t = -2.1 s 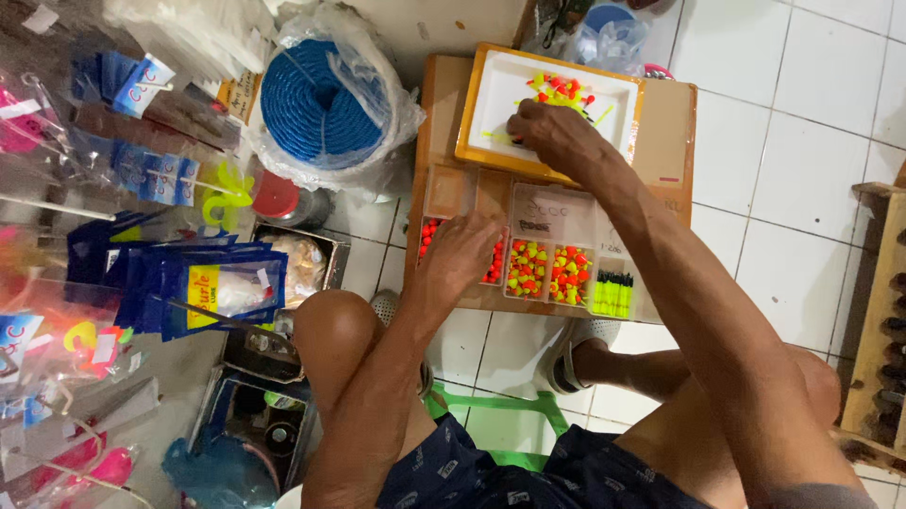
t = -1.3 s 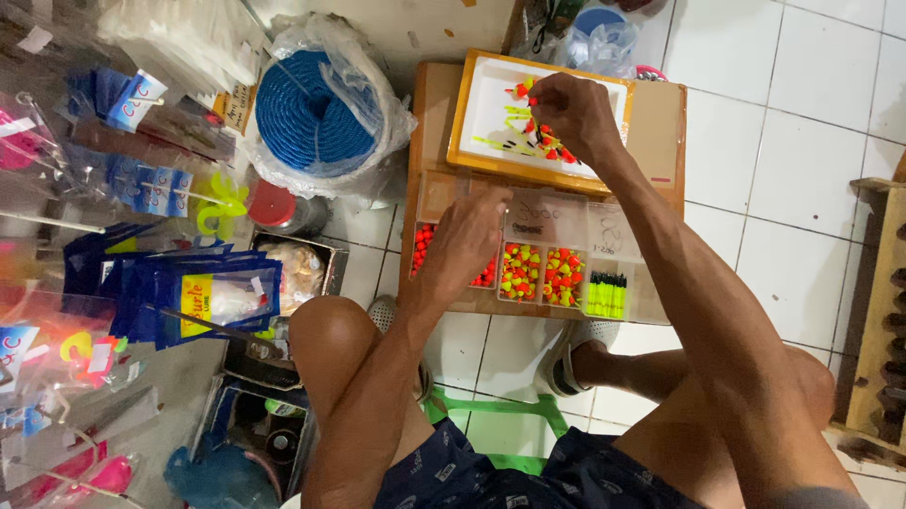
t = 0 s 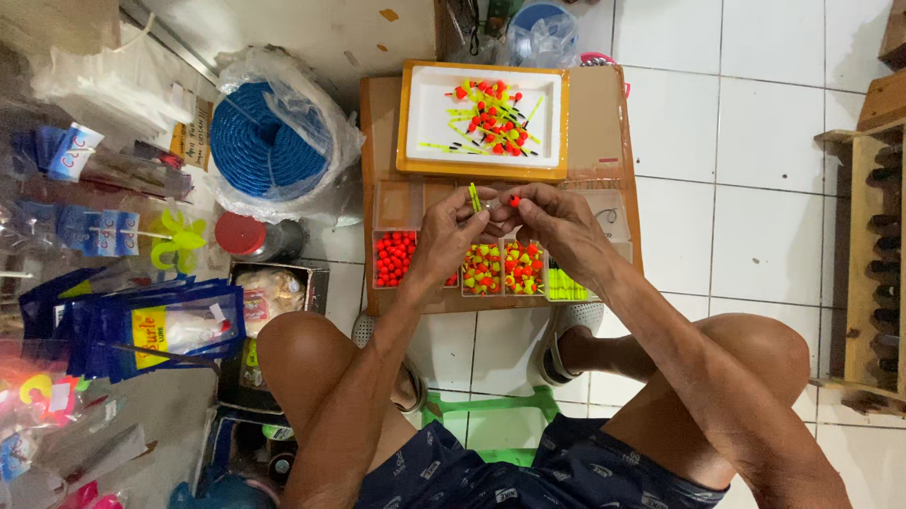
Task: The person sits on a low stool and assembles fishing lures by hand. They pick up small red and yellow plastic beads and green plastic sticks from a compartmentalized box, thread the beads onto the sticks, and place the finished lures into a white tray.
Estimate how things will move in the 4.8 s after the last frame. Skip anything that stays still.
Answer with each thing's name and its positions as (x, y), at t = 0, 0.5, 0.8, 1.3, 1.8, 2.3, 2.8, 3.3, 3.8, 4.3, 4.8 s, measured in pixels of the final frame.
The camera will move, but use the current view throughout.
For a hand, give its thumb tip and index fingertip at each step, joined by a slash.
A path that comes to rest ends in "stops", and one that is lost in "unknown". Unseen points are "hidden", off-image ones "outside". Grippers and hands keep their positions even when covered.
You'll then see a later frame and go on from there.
red bead: (514, 202) (478, 241) hidden hidden hidden hidden hidden hidden hidden hidden hidden
pair of yellow-green sticks: (474, 198) (410, 168) (422, 175) (450, 186) (478, 204) (507, 221) (506, 226) hidden hidden hidden hidden
left hand: (488, 212)/(497, 192) (422, 178)/(435, 167) (435, 186)/(427, 148) (459, 205)/(454, 156) (493, 233)/(497, 178) (501, 221)/(500, 186) (496, 220)/(501, 189) (494, 230)/(506, 200) (496, 233)/(508, 203) (500, 236)/(512, 209) (532, 263)/(546, 227)
right hand: (513, 201)/(497, 198) (480, 250)/(474, 242) (460, 257)/(455, 250) (492, 201)/(481, 192) (493, 211)/(489, 202) (518, 232)/(519, 223) (568, 251)/(557, 216) (581, 264)/(576, 260) (571, 275)/(569, 274) (582, 287)/(587, 286) (537, 272)/(529, 241)

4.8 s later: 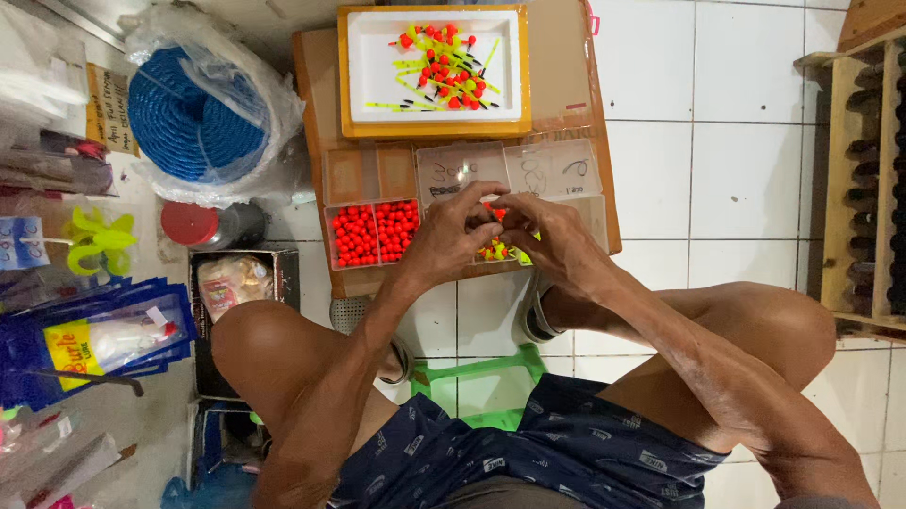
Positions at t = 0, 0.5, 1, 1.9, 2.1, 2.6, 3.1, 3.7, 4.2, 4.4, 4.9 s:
small bunch of yellow-green sticks: hidden hidden hidden hidden hidden hidden hidden hidden hidden (401, 55) (417, 90)
left hand: (498, 228)/(510, 188) (484, 216)/(490, 177) (460, 198)/(470, 172) (442, 233)/(455, 225) (445, 225)/(457, 221) (446, 232)/(455, 223) (456, 239)/(457, 222) (451, 239)/(445, 223) (438, 225)/(449, 219) (426, 212)/(444, 164) (416, 139)/(399, 93)
right hand: (503, 238)/(493, 205) (529, 224)/(523, 192) (533, 235)/(525, 219) (408, 102)/(412, 98) (410, 99)/(415, 95) (429, 82)/(413, 78) (401, 88)/(391, 73) (408, 91)/(401, 82) (421, 87)/(411, 80) (425, 65)/(413, 59) (420, 113)/(418, 101)

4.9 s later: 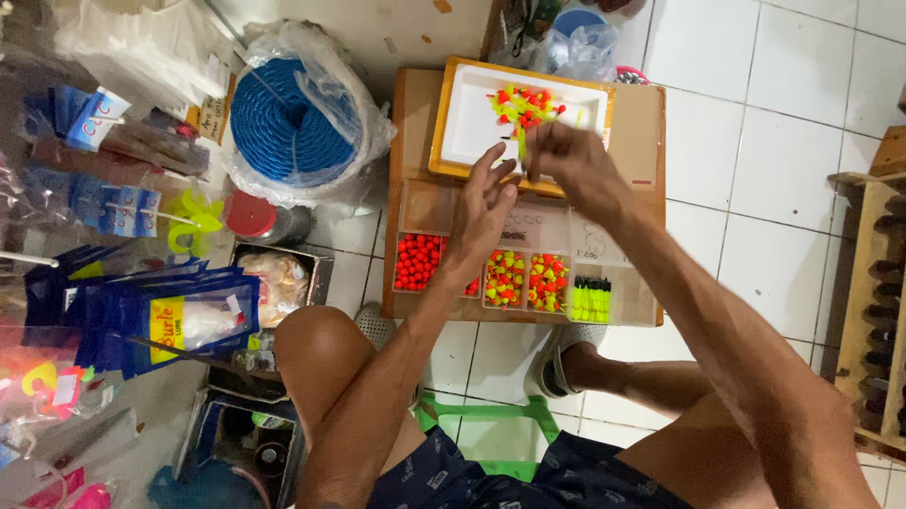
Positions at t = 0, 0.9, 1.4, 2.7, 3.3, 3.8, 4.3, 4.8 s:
small bunch of yellow-green sticks: (522, 144) (540, 230) (551, 234) (543, 243) (548, 258) (574, 271) hidden hidden
left hand: (511, 186)/(501, 143) (537, 225)/(541, 215) (554, 241)/(555, 235) (545, 250)/(558, 248) (550, 249)/(562, 249) (562, 259)/(570, 265) (536, 234)/(544, 233) (543, 240)/(552, 240)
right hand: (521, 165)/(519, 154) (559, 249)/(561, 240) (582, 245)/(593, 225) (604, 284)/(604, 270) (601, 287)/(594, 271) (590, 287)/(579, 291) (595, 296)/(595, 279) (591, 300)/(588, 287)

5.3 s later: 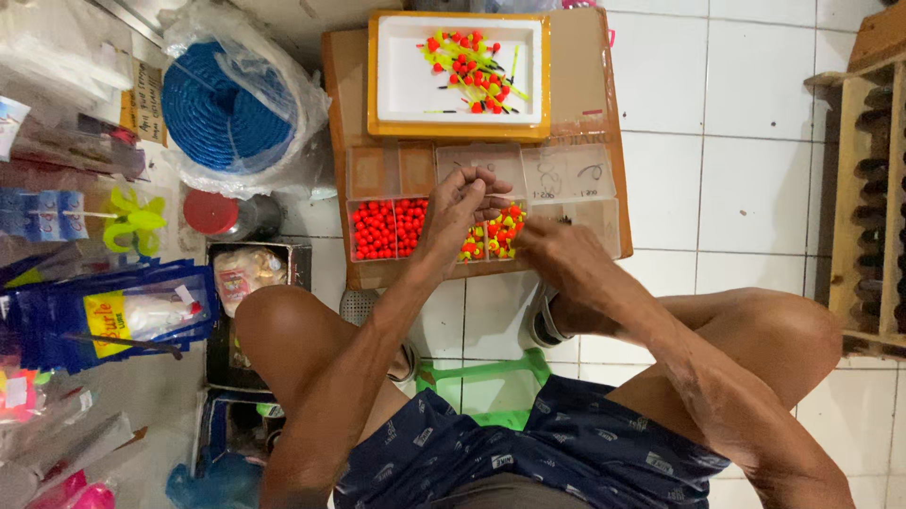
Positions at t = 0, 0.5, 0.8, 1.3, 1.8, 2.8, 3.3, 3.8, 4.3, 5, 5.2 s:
yellow-green stick with black tip: hidden hidden hidden hidden (481, 111) (463, 155) (465, 154) (485, 163) (502, 178) (503, 182) (510, 184)
yellow-green stick with black tip: (514, 62) (514, 62) (514, 62) hidden hidden hidden hidden (521, 149) (514, 180) (506, 183) (513, 185)
left hand: (481, 180)/(492, 177) (461, 164)/(472, 156) (432, 150)/(440, 142) (426, 149)/(436, 142) (448, 156)/(449, 136) (459, 167)/(462, 137) (462, 169)/(465, 138) (486, 176)/(486, 143) (502, 192)/(498, 159) (490, 176)/(487, 183) (501, 179)/(499, 185)
right hand: (525, 250)/(515, 249) (522, 201)/(517, 193) (516, 98)/(514, 82) (487, 87)/(484, 83) (472, 85)/(478, 81) (525, 70)/(515, 73) (506, 87)/(504, 87) (516, 161)/(518, 132) (515, 187)/(518, 159) (511, 178)/(509, 159) (510, 179)/(512, 166)

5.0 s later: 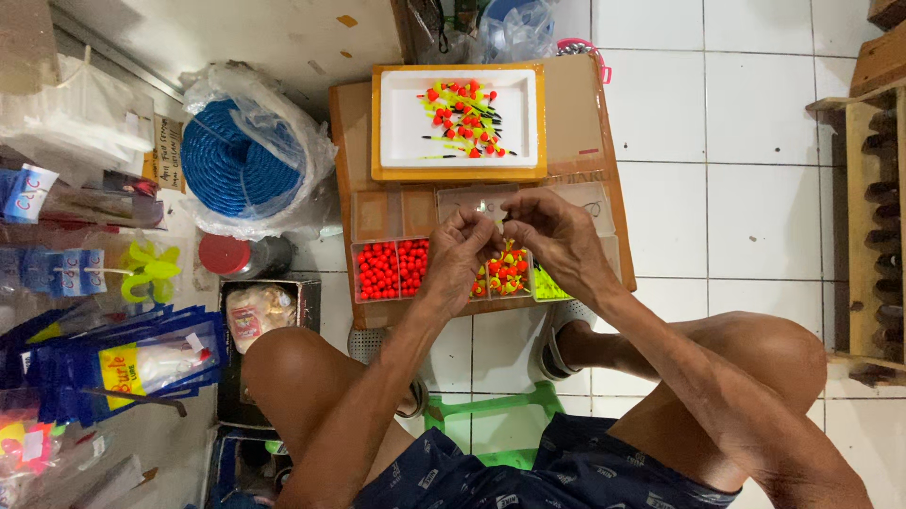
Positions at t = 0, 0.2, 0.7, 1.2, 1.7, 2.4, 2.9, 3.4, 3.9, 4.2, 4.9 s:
yellow-green stick with black tip: (500, 223) (507, 226) (528, 233) (543, 277) hidden hidden hidden hidden hidden hidden hidden
yellow-green stick with black tip: (503, 225) (509, 227) (528, 233) (543, 277) hidden hidden hidden hidden hidden hidden hidden
yellow-green stick with black tip: hidden hidden hidden hidden hidden hidden hidden hidden hidden (528, 227) (540, 270)
left hand: (489, 216)/(486, 223) (499, 221)/(497, 226) (503, 233)/(507, 224) (490, 225)/(499, 218) (489, 226)/(497, 218) (488, 224)/(498, 215) (500, 223)/(509, 217) (491, 230)/(496, 229) (489, 235)/(496, 235) (490, 229)/(498, 223) (483, 230)/(491, 226)
right hand: (507, 221)/(505, 203) (505, 222)/(507, 210) (526, 216)/(532, 195) (544, 271)/(530, 258) (554, 287)/(549, 285) (552, 281)/(543, 278) (522, 201)/(513, 196) (436, 138)/(434, 131) (461, 117)/(468, 116) (526, 225)/(527, 206) (547, 263)/(544, 256)

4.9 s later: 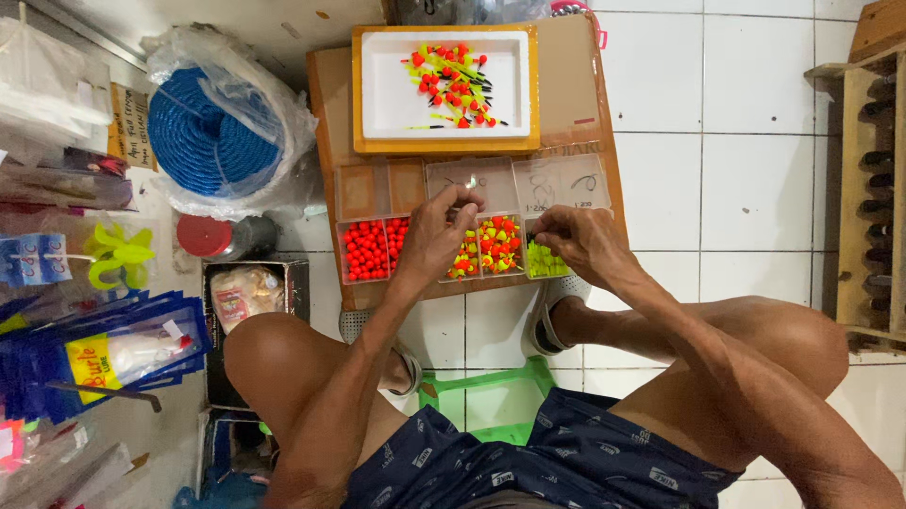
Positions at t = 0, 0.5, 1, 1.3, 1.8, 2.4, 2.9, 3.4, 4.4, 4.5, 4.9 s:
yellow-green stick with black tip: hidden hidden hidden hidden hidden hidden hidden hidden (488, 85) (481, 109) (457, 186)
left hand: (473, 205)/(482, 201) (474, 204)/(483, 200) (474, 206)/(483, 201) (475, 208)/(484, 204) (476, 208)/(485, 202) (478, 213)/(486, 210) (482, 218)/(489, 215) (480, 218)/(490, 216) (468, 180)/(477, 171) (461, 173)/(467, 152) (461, 181)/(471, 165)
right hand: (540, 238)/(537, 232) (552, 233)/(541, 233) (553, 244)/(544, 233) (542, 247)/(527, 228) (535, 242)/(533, 233) (502, 125)/(456, 118) (506, 117)/(464, 113) (492, 115)/(486, 111) (498, 97)/(491, 88) (478, 122)/(477, 102) (472, 189)/(459, 174)

